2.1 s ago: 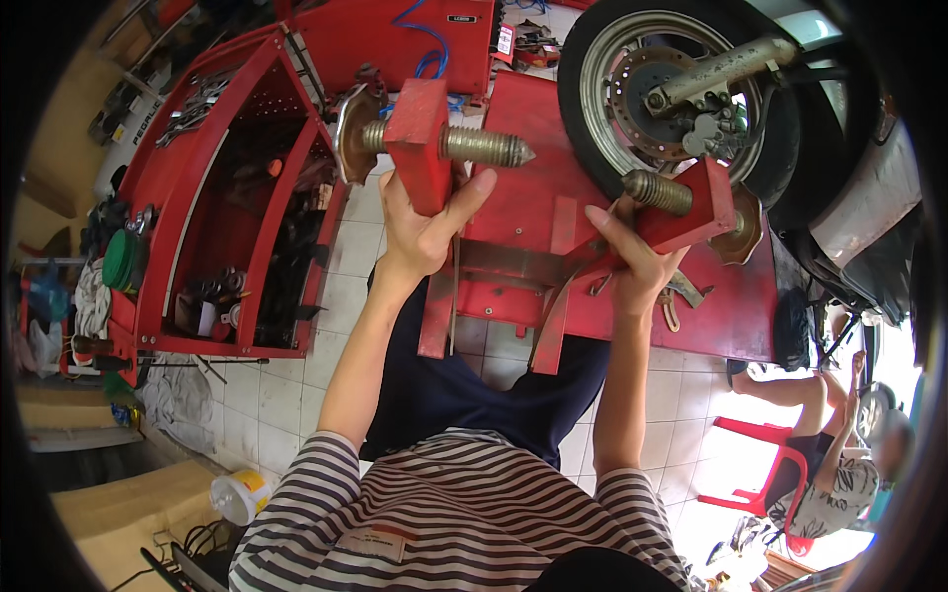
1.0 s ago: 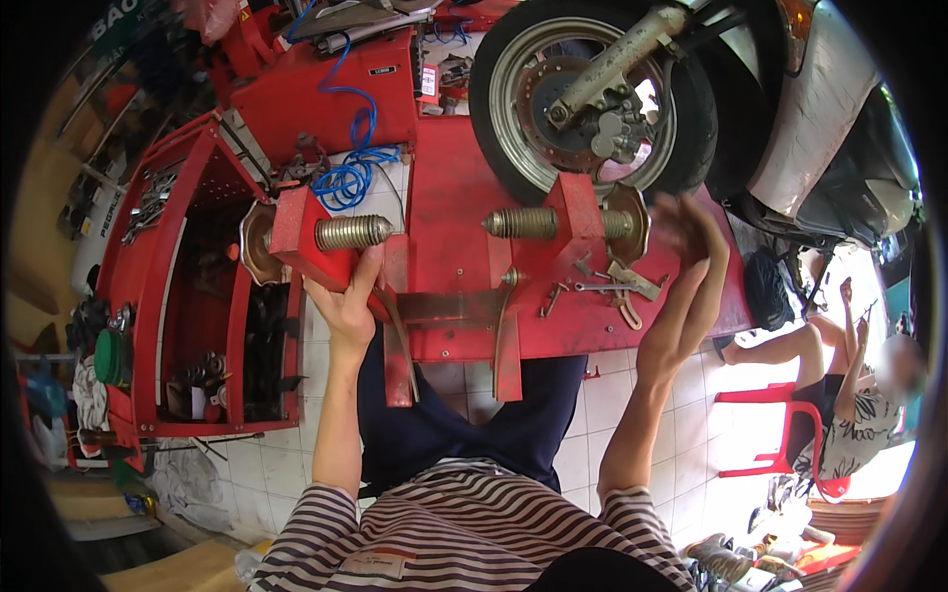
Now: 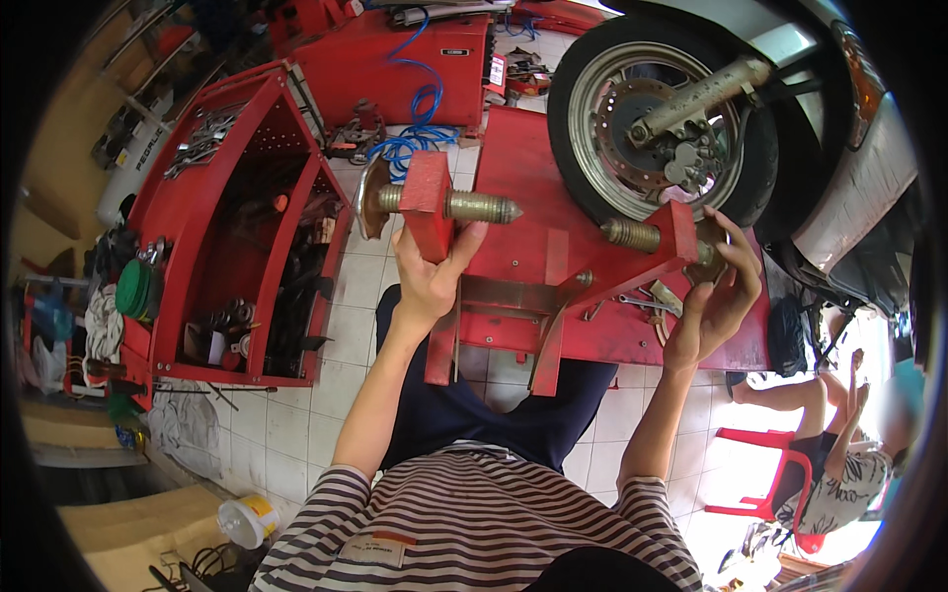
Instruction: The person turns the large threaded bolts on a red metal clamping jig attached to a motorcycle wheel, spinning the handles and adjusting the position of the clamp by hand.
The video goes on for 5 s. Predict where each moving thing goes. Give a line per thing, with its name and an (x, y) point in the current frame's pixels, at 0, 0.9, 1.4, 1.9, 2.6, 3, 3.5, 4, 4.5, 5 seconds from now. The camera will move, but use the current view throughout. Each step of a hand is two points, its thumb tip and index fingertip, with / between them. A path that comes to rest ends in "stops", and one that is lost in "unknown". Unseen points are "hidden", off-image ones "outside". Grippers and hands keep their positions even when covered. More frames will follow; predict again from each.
left hand: (471, 229)/(463, 215) (465, 232)/(457, 215) (476, 248)/(465, 232) (449, 268)/(430, 221) (662, 282)/(643, 215) (647, 277)/(645, 218) (655, 280)/(655, 228) (651, 283)/(649, 224) (655, 284)/(654, 237) (643, 275)/(634, 240)
right hand: (703, 275)/(721, 243) (701, 288)/(706, 264) (695, 292)/(703, 267) (674, 303)/(693, 269) (716, 299)/(689, 286) (703, 317)/(693, 293) (726, 336)/(691, 312) (774, 343)/(714, 320) (798, 335)/(731, 314) (806, 314)/(741, 300)

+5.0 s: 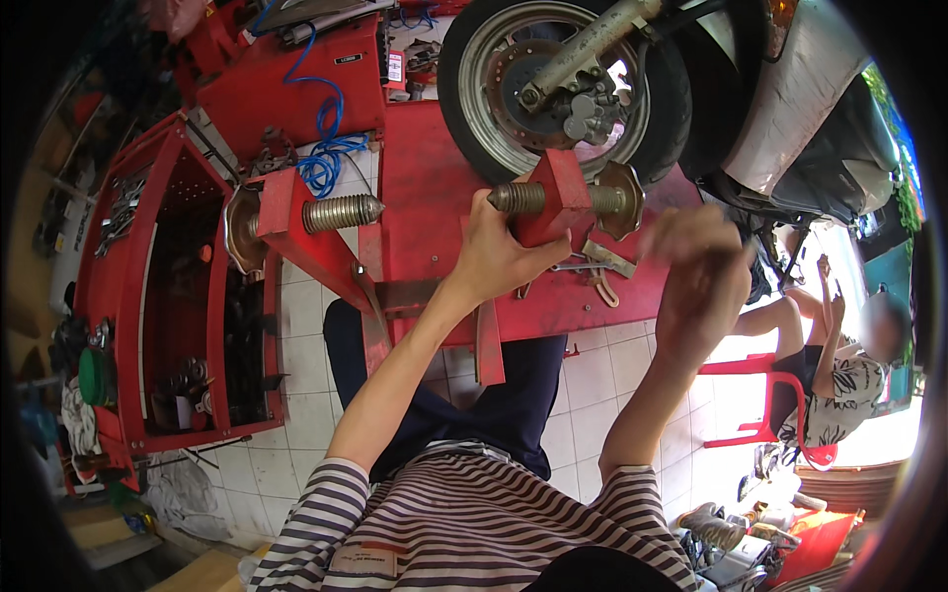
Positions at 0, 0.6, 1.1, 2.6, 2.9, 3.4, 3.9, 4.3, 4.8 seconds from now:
right hand: (746, 252)/(663, 251) (693, 192)/(616, 186) (719, 241)/(628, 234) (700, 278)/(619, 276) (701, 200)/(607, 187) (704, 206)/(615, 178) (668, 225)/(607, 216) (698, 272)/(619, 281) (712, 260)/(619, 272)

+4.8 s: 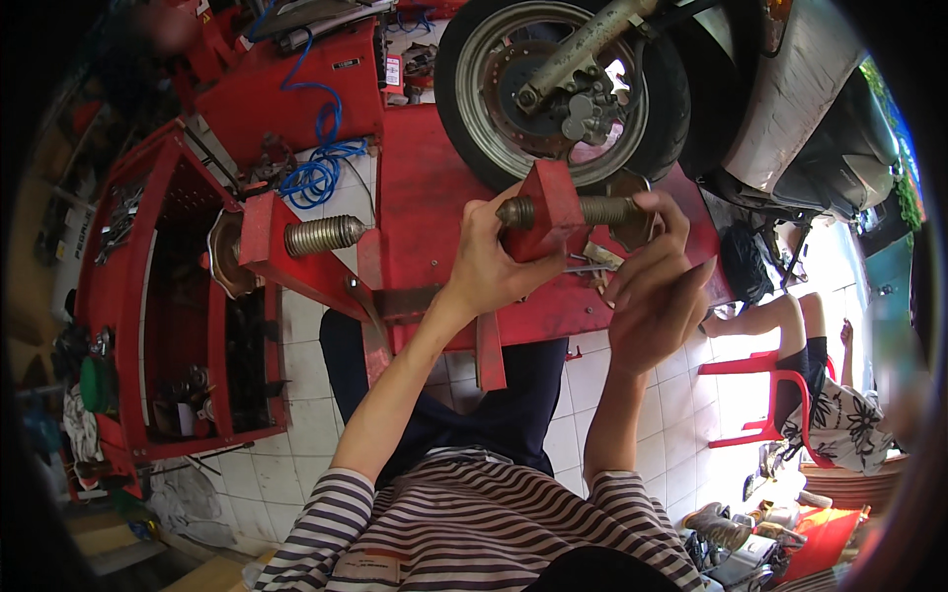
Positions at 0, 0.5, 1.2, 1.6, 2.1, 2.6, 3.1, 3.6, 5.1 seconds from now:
large threaded bolt with disc handle: (584, 210) (581, 211) (587, 208) (579, 201) (592, 209) (579, 203) (586, 206) (608, 211) (586, 209)
left hand: (556, 257)/(551, 211) (551, 257)/(547, 219) (553, 251)/(542, 215) (511, 227)/(502, 191) (502, 227)/(478, 165) (517, 231)/(503, 179) (550, 244)/(539, 221) (544, 239)/(529, 221) (550, 245)/(541, 214)
right hand: (716, 261)/(620, 275) (663, 193)/(609, 167) (714, 188)/(614, 168) (665, 200)/(612, 233) (644, 248)/(590, 262) (660, 179)/(605, 221) (700, 192)/(634, 196) (725, 148)/(630, 185) (675, 212)/(600, 224)

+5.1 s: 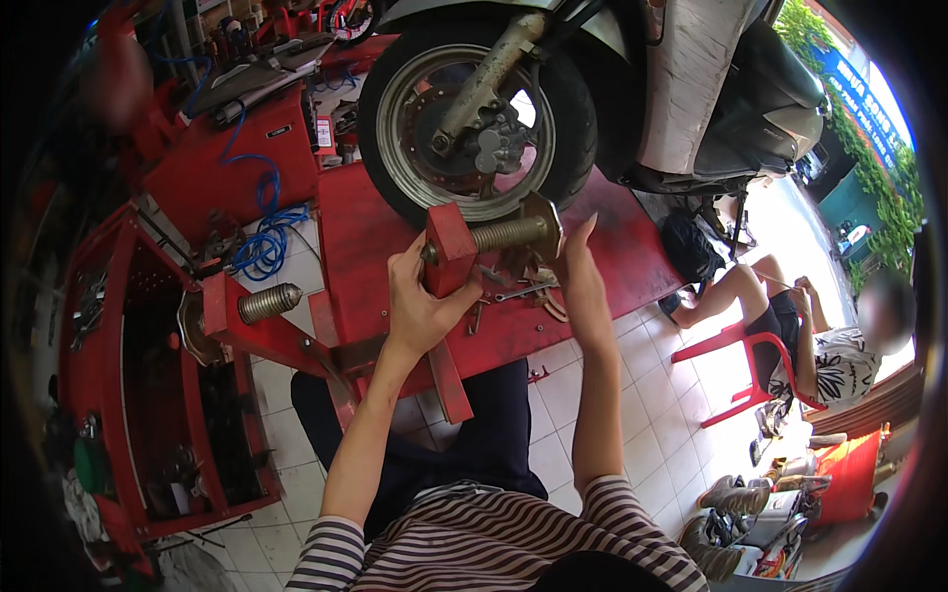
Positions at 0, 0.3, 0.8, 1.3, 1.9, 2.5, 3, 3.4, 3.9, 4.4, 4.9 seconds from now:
left hand: (476, 276)/(462, 250) (466, 279)/(454, 248) (470, 275)/(455, 250) (466, 277)/(452, 250) (476, 282)/(464, 239) (471, 279)/(459, 241) (477, 277)/(466, 229) (476, 278)/(464, 229) (476, 278)/(461, 235) (485, 263)/(465, 250) (479, 264)/(462, 249)
right hand: (583, 218)/(519, 246) (624, 192)/(542, 236) (575, 230)/(535, 285) (510, 209)/(519, 207) (561, 206)/(536, 230) (546, 229)/(525, 200) (561, 238)/(541, 169) (565, 230)/(532, 189) (546, 246)/(527, 188) (554, 250)/(541, 191) (563, 241)/(534, 189)

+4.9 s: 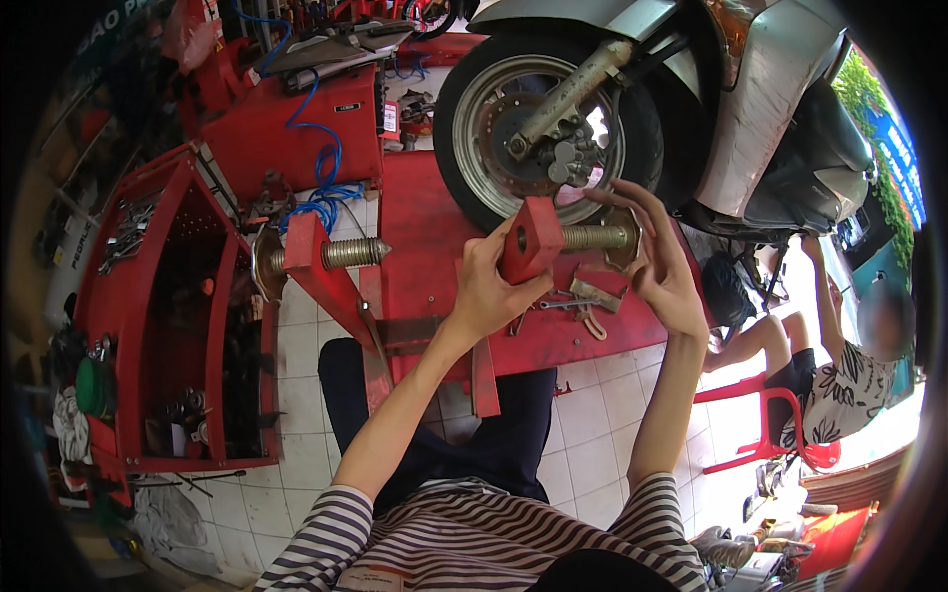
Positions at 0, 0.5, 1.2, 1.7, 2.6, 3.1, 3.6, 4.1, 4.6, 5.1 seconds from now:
right hand: (635, 252)/(615, 202) (630, 230)/(606, 212) (644, 221)/(596, 211) (637, 228)/(604, 205) (637, 235)/(630, 195) (614, 236)/(605, 207) (620, 223)/(599, 206) (631, 244)/(621, 205) (602, 265)/(632, 218) (629, 246)/(617, 195)

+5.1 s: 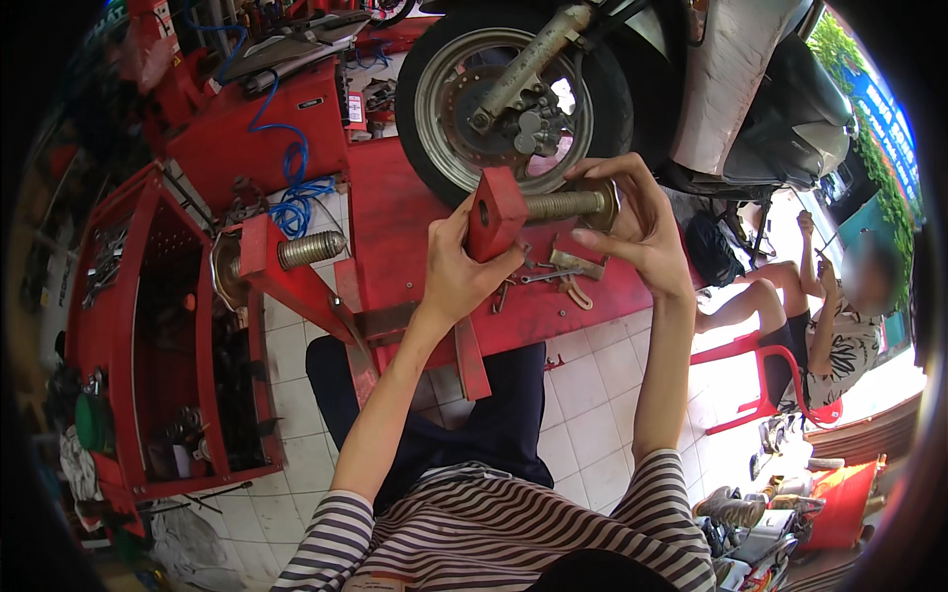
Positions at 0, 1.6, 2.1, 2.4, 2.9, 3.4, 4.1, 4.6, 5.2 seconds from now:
large threaded bolt with disc handle: (569, 204) (577, 195) (578, 202) (591, 200) (578, 195) (581, 202) (545, 278) (518, 308) (518, 311)
left hand: (518, 247)/(509, 203) (527, 246)/(508, 189) (531, 249)/(510, 180) (531, 247)/(509, 179) (529, 250)/(505, 181) (525, 251)/(509, 189) (525, 246)/(512, 194) (521, 233)/(502, 204) (314, 330)/(238, 313)
right hand: (600, 211)/(582, 158) (568, 229)/(559, 199) (569, 234)/(538, 160) (589, 249)/(556, 199) (573, 197)/(574, 179) (598, 185)/(569, 184) (546, 295)/(545, 270) (519, 315)/(529, 298) (516, 301)/(533, 277)

